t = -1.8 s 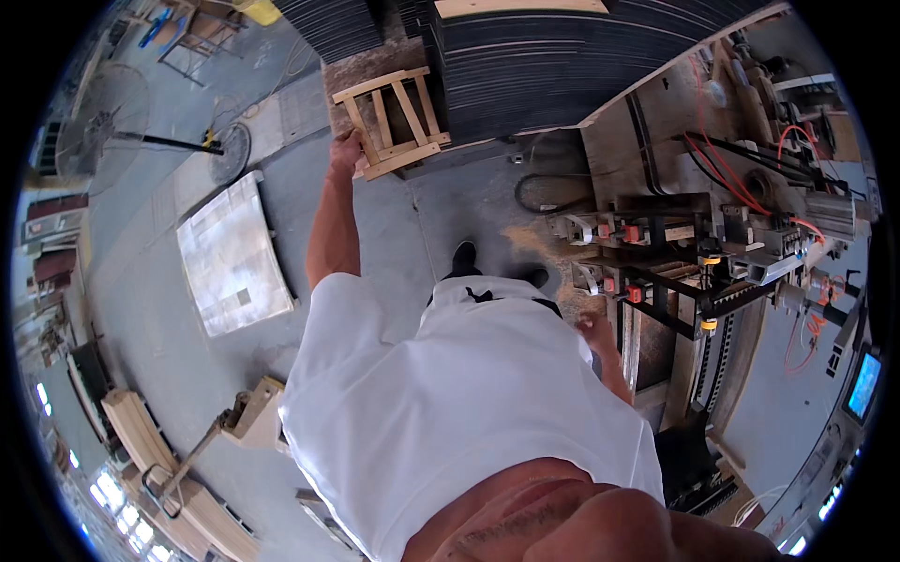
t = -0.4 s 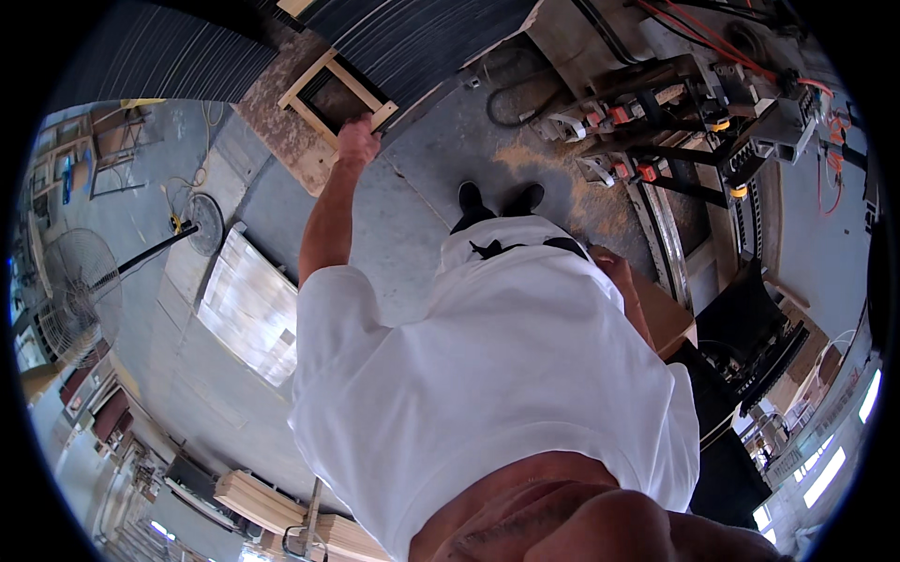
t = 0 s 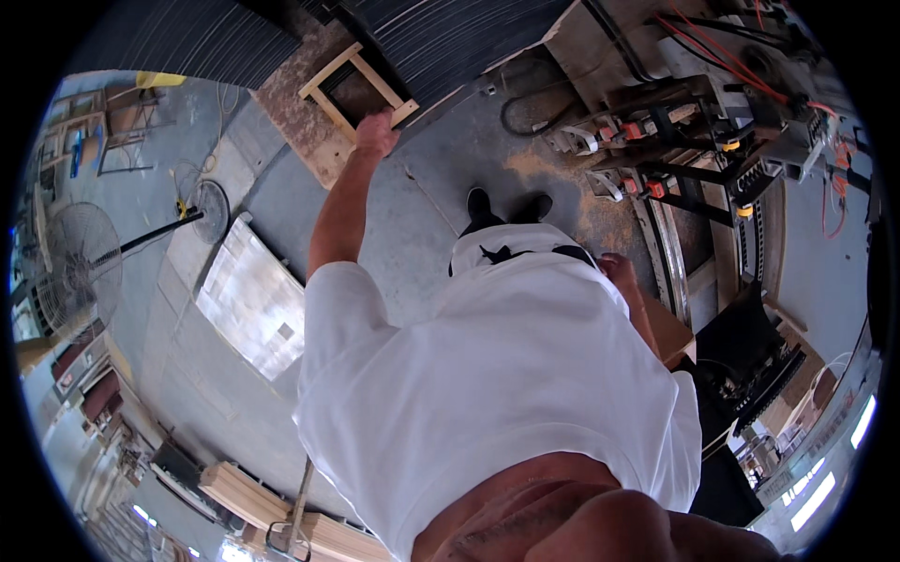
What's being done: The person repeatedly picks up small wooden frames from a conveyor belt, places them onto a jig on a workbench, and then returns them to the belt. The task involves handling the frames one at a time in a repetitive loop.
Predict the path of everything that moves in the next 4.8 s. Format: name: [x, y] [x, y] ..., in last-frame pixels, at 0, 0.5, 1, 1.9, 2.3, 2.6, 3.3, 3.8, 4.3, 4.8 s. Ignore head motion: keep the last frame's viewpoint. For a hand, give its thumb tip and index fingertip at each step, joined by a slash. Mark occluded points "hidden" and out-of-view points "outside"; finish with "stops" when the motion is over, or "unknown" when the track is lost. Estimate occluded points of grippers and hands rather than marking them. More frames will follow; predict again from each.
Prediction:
small wooden frame: [357, 96] [385, 113] stops
small wooden frame: hidden hidden hidden [795, 108] [791, 187] [760, 192] [703, 168] [638, 139] [629, 160] [599, 162]
small wooden frame: hidden [717, 448] [722, 437] [811, 238] [798, 167] [781, 138] [791, 122] [792, 112] stops
left hand: [398, 128]/[391, 114] [399, 129]/[376, 104] [612, 190]/[618, 177] [778, 100]/[771, 102] [746, 160]/[742, 167] [693, 180]/[685, 185] [633, 165]/[630, 171] [577, 152]/[578, 153] [572, 172]/[571, 173] [547, 182]/[546, 181]
right hand: [602, 263]/[601, 262] [752, 370]/[762, 371] [718, 436]/[723, 438] [794, 257]/[798, 253] [784, 172]/[787, 164] [766, 138]/[767, 124] [781, 121]/[778, 111] [785, 113]/[780, 101] stops

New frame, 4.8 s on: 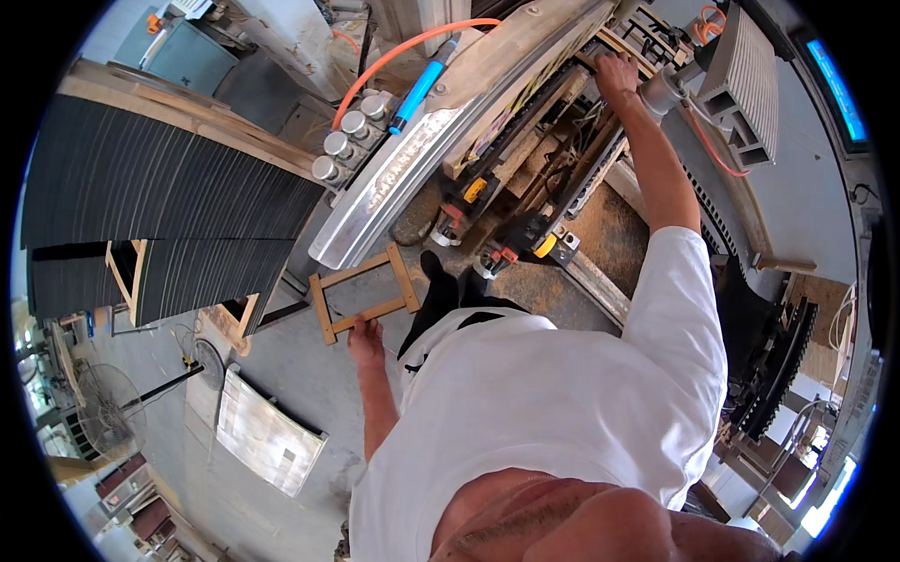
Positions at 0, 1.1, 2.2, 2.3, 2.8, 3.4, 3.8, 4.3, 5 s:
small wooden frame: [363, 294] [229, 299] [228, 297] [229, 294] [227, 300] stops
small wooden frame: [616, 59] hidden hidden hidden hidden [624, 80] [613, 64] [567, 173] [402, 282]
small wooden frame: [643, 514] [643, 514] [643, 514] [636, 509] [648, 497] [677, 257] [655, 247] [607, 141] [616, 77]
left hand: [357, 317]/[360, 314] [216, 303]/[222, 302] [260, 305]/[252, 291] [260, 303]/[252, 289] [260, 308]/[244, 293] [518, 209]/[521, 208] [605, 80]/[601, 90] [532, 185]/[532, 194] [382, 299]/[386, 304]
right hand: [605, 69]/[600, 64] [479, 340]/[483, 331] [639, 459]/[654, 459] [647, 500]/[660, 505] [633, 509]/[644, 507] [651, 303]/[661, 291] [647, 294]/[654, 282] [599, 167]/[600, 156] [602, 93]/[601, 94]

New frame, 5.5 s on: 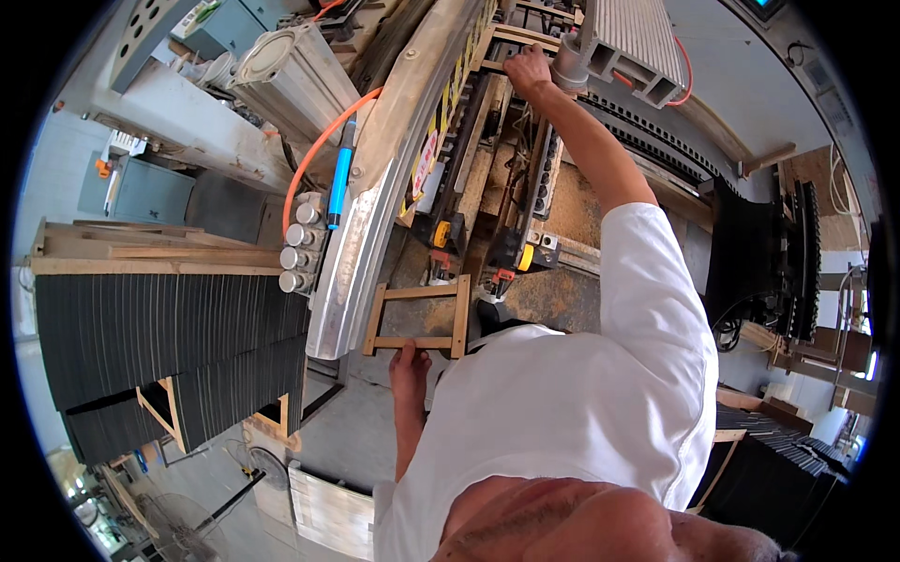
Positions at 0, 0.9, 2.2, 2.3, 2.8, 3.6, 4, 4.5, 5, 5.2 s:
small wooden frame: [418, 318] [400, 346] [300, 477] [280, 465] [269, 398] [265, 415] stops
small wooden frame: [523, 53] [515, 50] hidden hidden hidden hidden [523, 64] [523, 64] [523, 64] [512, 74]
small wooden frame: [719, 464] [719, 464] [719, 464] [719, 464] [719, 464] [719, 464] [702, 474] [733, 398] [642, 204] [630, 190]
left hand: [409, 342]/[414, 347] [402, 362]/[406, 362] [312, 480]/[315, 472] [289, 471]/[293, 464] [267, 401]/[267, 402] [298, 405]/[287, 401] [321, 409]/[311, 399] [434, 345]/[432, 332] [512, 97]/[511, 108] [505, 69]/[510, 76]
right hand: [517, 73]/[514, 75] [519, 69]/[517, 71] [498, 363]/[504, 358] [488, 359]/[494, 360] [502, 386]/[506, 387] [491, 372]/[492, 361] [707, 450]/[720, 448] [707, 415]/[720, 405] [640, 259]/[640, 240] [633, 244]/[632, 226]

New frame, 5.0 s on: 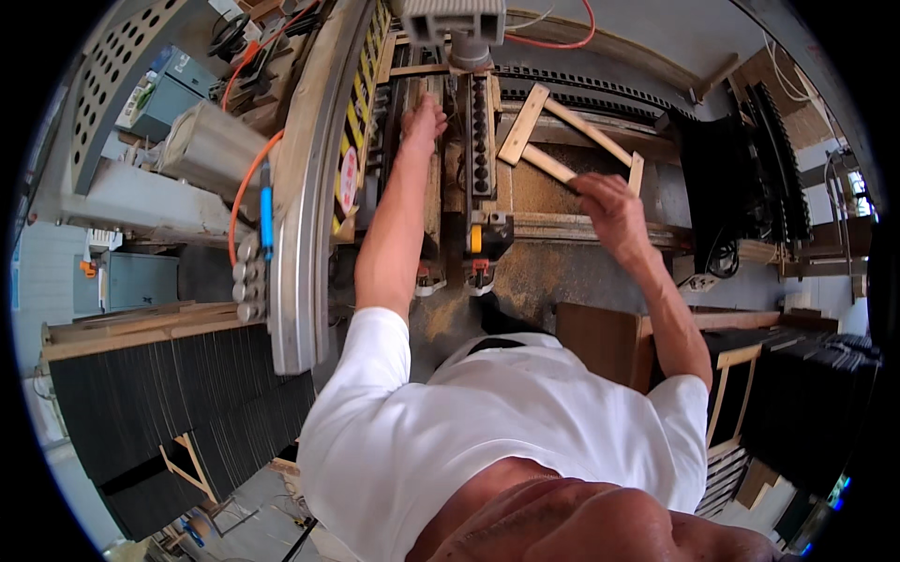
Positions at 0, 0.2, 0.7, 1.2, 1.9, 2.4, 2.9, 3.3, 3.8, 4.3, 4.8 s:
small wooden frame: [419, 56] [424, 72] [437, 172] [395, 304] [392, 336] [392, 351] [363, 428] [310, 475] [291, 441] [290, 457] [290, 457]
small wooden frame: [572, 148] [558, 135] [451, 107] [424, 72] [420, 51] [422, 49] [416, 60] hidden hidden hidden [422, 56]
left hand: [428, 93]/[434, 103] [419, 70]/[426, 74] [428, 199]/[433, 203] [396, 337]/[401, 338] [396, 357]/[401, 356] [402, 367]/[406, 367] [380, 440]/[379, 435] [316, 491]/[318, 484] [287, 452]/[289, 453] [339, 434]/[336, 432] [398, 371]/[396, 362]
right hand: [587, 202]/[580, 182] [576, 189]/[568, 172] [464, 129]/[448, 121] [438, 91]/[433, 91] [431, 68]/[426, 66] [434, 65]/[428, 65] [419, 64]/[413, 54] [414, 337]/[403, 329] [516, 332]/[515, 325] [489, 338]/[492, 336] [728, 380]/[742, 376]

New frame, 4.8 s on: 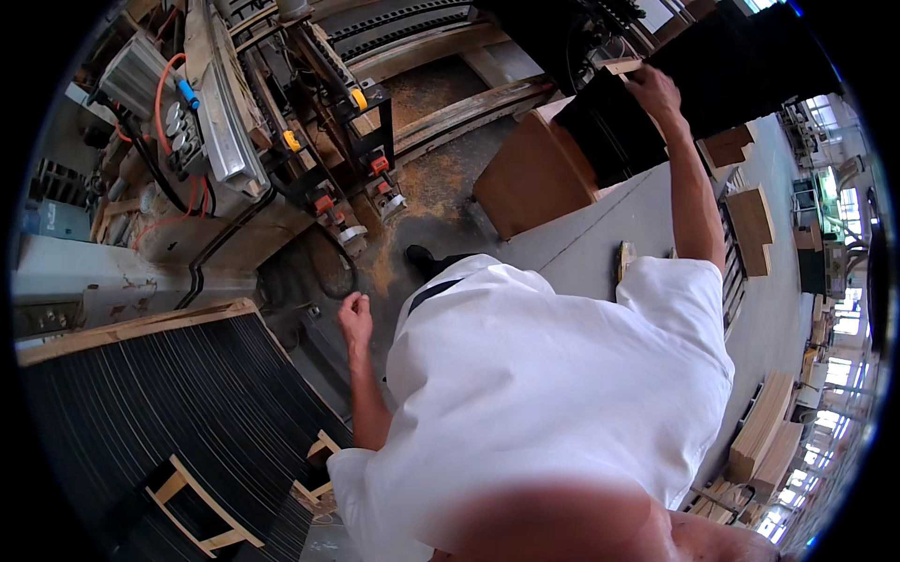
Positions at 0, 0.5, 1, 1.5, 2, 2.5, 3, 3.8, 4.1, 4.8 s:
small wooden frame: [256, 24] [256, 24] [256, 24] [259, 51] [311, 117] [310, 214] [330, 246] [340, 283] [357, 358] [334, 480]
small wooden frame: [650, 105] [632, 78] outside [379, 2] [274, 54] [250, 35] [252, 34] [257, 28] [247, 29] hidden
left hand: [364, 296]/[359, 293] [369, 277]/[363, 276] [296, 73]/[297, 74] [264, 50]/[267, 49] [327, 177]/[334, 178] [336, 259]/[343, 258] [351, 278]/[357, 278] [360, 293]/[363, 292] [385, 366]/[381, 364] [350, 497]/[352, 494]
right hand: [630, 83]/[639, 77] [627, 82]/[627, 72] [455, 3]/outside [401, 15]/[386, 10] [288, 64]/[268, 69] [263, 44]/[255, 46] [263, 41]/[252, 45] [260, 33]/[262, 34] [248, 34]/[244, 32] [428, 215]/[420, 212]

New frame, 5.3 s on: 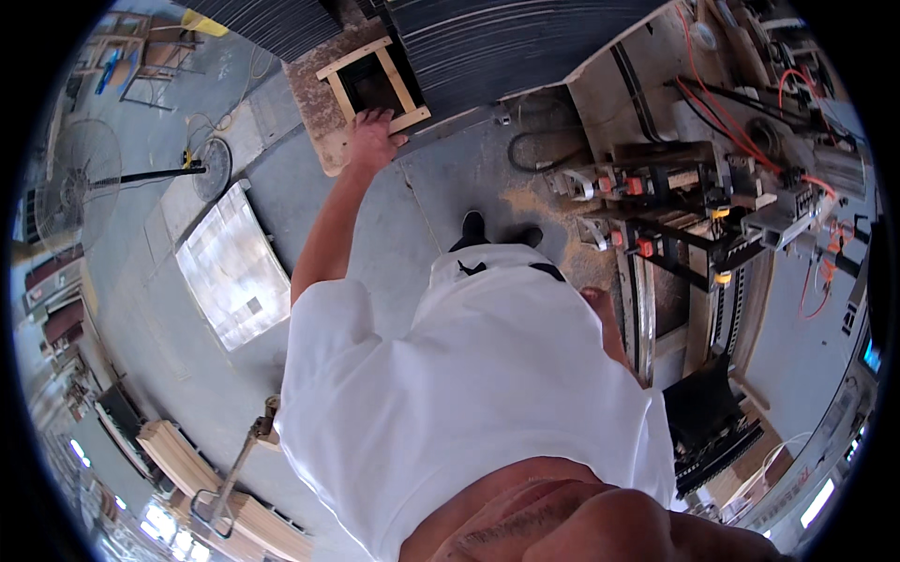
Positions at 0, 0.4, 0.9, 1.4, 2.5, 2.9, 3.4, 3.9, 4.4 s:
small wooden frame: [373, 90] [374, 91] [379, 97] [397, 114] stops
small wooden frame: hidden hidden hidden hidden [781, 189] [710, 233] [643, 204] [616, 203] [608, 208]
small wooden frame: [634, 493] [634, 493] [634, 493] [638, 488] [792, 296] [780, 220] [791, 202] stops
left hand: [400, 135]/[391, 110] [401, 132]/[394, 118] [397, 123]/[387, 96] [575, 216]/[579, 207] [777, 196]/[774, 199] [696, 233]/[690, 236] [630, 213]/[624, 217] [607, 214]/[602, 216] [601, 222]/[594, 225]
right hand: [581, 298]/[581, 292] [587, 291]/[588, 287] [683, 368]/[690, 368] [632, 482]/[637, 486] [774, 309]/[780, 302] [764, 224]/[768, 211] [779, 209]/[776, 205] [782, 203]/[781, 196] [786, 200]/[786, 195]

